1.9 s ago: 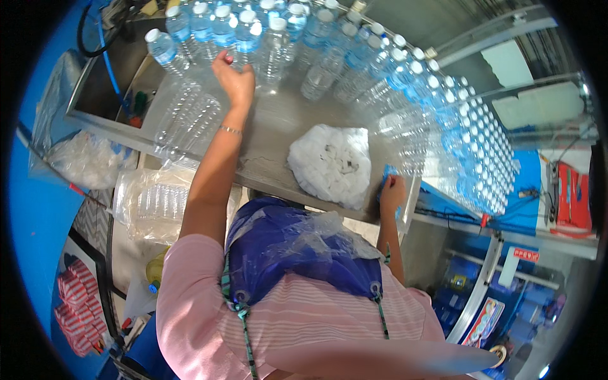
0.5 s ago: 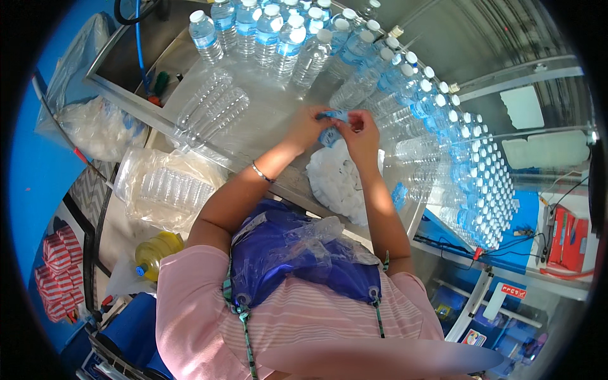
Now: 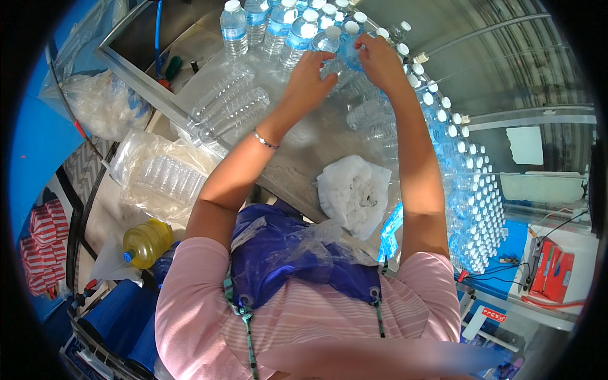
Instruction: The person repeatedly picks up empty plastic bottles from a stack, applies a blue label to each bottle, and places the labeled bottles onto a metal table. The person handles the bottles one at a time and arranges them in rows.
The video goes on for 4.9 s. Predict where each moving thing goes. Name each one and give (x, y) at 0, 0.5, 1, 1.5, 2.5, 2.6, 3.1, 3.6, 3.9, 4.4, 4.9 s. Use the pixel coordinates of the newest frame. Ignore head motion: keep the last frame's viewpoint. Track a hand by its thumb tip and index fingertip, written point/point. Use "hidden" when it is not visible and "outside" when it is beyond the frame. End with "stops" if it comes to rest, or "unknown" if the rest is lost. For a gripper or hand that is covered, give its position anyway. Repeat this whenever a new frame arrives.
blue label sleeve: (349, 55) (338, 80) (352, 107) (337, 137) (325, 100) (326, 100) (339, 75) (409, 106) stops
clear water bottle with white cap: (338, 65) (341, 76) (363, 91) (353, 124) (328, 97) (328, 97) (336, 77) (408, 118) stops
empty clear plastic bottle: (237, 112) (237, 112) (237, 112) (237, 112) (237, 112) (237, 112) (237, 112) (239, 115) (284, 117) (414, 155) (416, 145)
empty clear plastic bottle: (221, 93) (221, 93) (221, 93) (221, 93) (221, 93) (221, 93) (221, 93) (221, 93) (221, 93) (230, 87) (313, 100)
left hand: (336, 77)/(330, 56) (340, 95)/(331, 57) (349, 135)/(349, 108) (327, 172)/(344, 138) (329, 118)/(322, 85) (329, 117)/(322, 85) (323, 102)/(307, 76) (291, 111)/(295, 90) (277, 129)/(273, 108) (213, 111)/(204, 81) (300, 80)/(305, 91)
right hand: (357, 55)/(364, 45) (348, 73)/(351, 59) (402, 61)/(388, 45) (392, 85)/(384, 82) (334, 76)/(346, 72) (333, 78)/(345, 74) (338, 60)/(353, 55) (344, 134)/(345, 115) (308, 163)/(308, 133) (393, 161)/(413, 160) (391, 142)/(408, 147)

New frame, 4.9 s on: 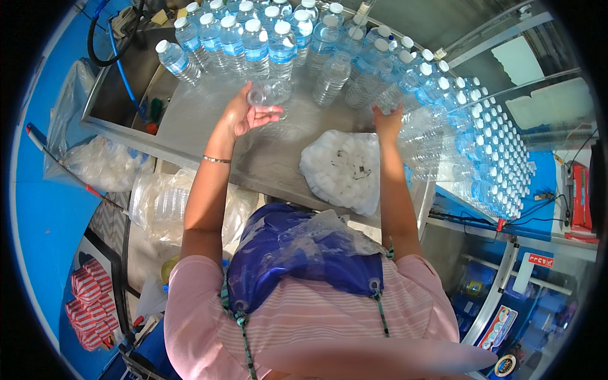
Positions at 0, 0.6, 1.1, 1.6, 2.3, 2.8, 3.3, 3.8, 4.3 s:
empty clear plastic bottle: (269, 93) (286, 65) (285, 76) (285, 76) (285, 76) (285, 76) (285, 76) (285, 76) (328, 77)
unlabeled water bottle: (332, 80) (332, 80) (332, 80) (332, 80) (334, 72) (335, 71) (332, 82) (324, 116) (321, 120)
left hand: (250, 80)/(264, 88) (267, 66)/(275, 73) (264, 86)/(267, 86) (332, 180)/(326, 137) (342, 93)/(317, 62) (335, 95)/(317, 67) (331, 111)/(318, 79) (295, 106)/(275, 82) (324, 94)/(316, 71)
right hand: (374, 104)/(395, 103) (397, 130)/(415, 132) (362, 162)/(367, 158) (361, 176)/(366, 173) (364, 172)/(358, 165) (354, 122)/(348, 119) (327, 77)/(320, 73) (334, 74)/(324, 67) (329, 115)/(323, 96)

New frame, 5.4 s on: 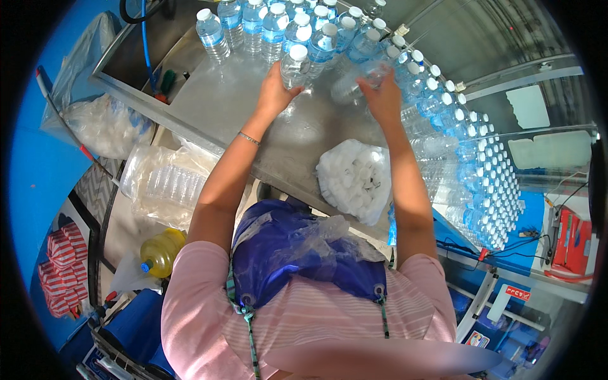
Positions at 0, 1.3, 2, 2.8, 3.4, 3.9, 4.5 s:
uncapped unlabeled water bottle: hidden hidden (438, 145) (329, 89) (329, 96) stops
empty clear plastic bottle: hidden hidden (433, 185) (431, 144) (427, 145) (432, 159) (427, 173)
left hand: (302, 90)/(285, 63) (355, 101)/(350, 73) (422, 157)/(426, 127) (331, 111)/(310, 88) (364, 165)/(363, 163) (380, 138)/(378, 137) (412, 149)/(414, 148)
right hand: (355, 80)/(380, 66) (412, 109)/(438, 98) (437, 174)/(455, 167) (435, 137)/(455, 132) (434, 141)/(456, 138) (440, 143)/(424, 138) (442, 167)/(455, 160)

